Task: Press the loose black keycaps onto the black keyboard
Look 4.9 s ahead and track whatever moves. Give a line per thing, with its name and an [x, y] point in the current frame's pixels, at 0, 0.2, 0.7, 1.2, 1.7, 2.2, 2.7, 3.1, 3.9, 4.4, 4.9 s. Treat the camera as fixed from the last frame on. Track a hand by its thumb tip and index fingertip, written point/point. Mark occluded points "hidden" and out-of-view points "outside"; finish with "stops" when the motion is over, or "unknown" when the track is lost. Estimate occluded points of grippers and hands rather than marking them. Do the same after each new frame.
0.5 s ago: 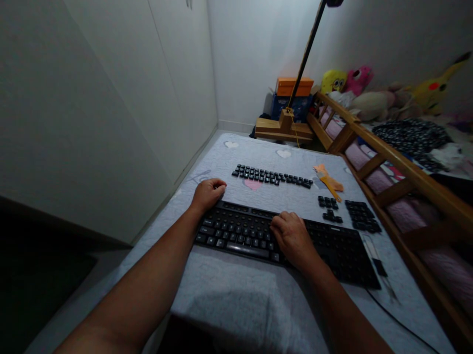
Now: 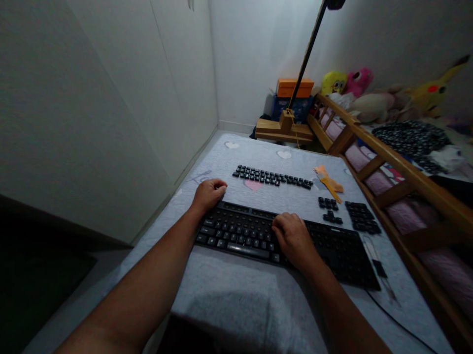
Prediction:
black keycap: [278, 184] [278, 184] [278, 184] [278, 184] [278, 184] [277, 182] [277, 197] [271, 224] [267, 229] stops
right hand: [275, 227]/[273, 230] [280, 224]/[275, 225] [281, 228]/[274, 223] [287, 200]/[285, 199] [280, 186]/[276, 181] [279, 185]/[277, 182] [280, 202]/[278, 198] [274, 230]/[271, 227] [270, 232]/[267, 233] stops

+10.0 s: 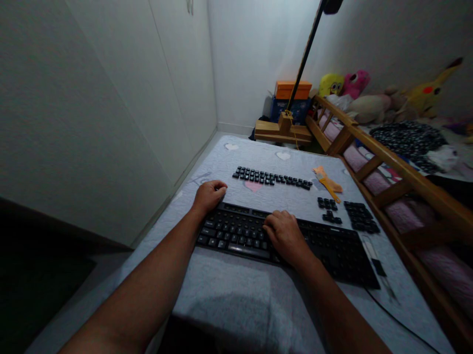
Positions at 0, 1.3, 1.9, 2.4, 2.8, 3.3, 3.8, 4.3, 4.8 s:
black keycap: [272, 183] [272, 183] [272, 183] [272, 183] [272, 182] [272, 182] [271, 183] [273, 187] [267, 219]
right hand: [265, 226]/[265, 229] [271, 222]/[268, 225] [277, 186]/[276, 183] [275, 185]/[271, 181] [274, 186]/[272, 182] [274, 186]/[271, 183] [275, 186]/[272, 184] [276, 188]/[273, 187] [271, 222]/[267, 222]

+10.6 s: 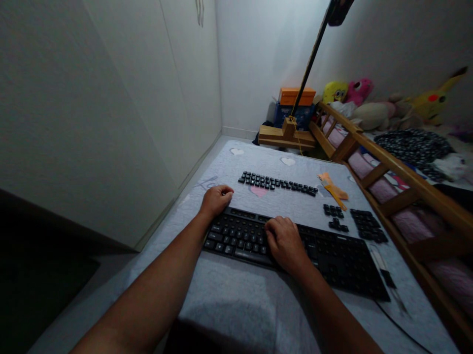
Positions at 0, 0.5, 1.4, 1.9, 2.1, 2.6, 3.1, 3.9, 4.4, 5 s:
black keycap: [273, 188] [273, 188] [273, 188] [273, 188] [273, 188] [273, 188] [273, 187] [275, 205] [262, 229] [260, 233]
right hand: [269, 231]/[265, 232] [272, 233]/[264, 233] [272, 232]/[265, 233] [273, 224]/[269, 227] [276, 212]/[273, 213] [277, 188]/[273, 184] [274, 190]/[270, 185] [277, 210]/[275, 206] [265, 233]/[260, 230] [263, 235]/[260, 237]

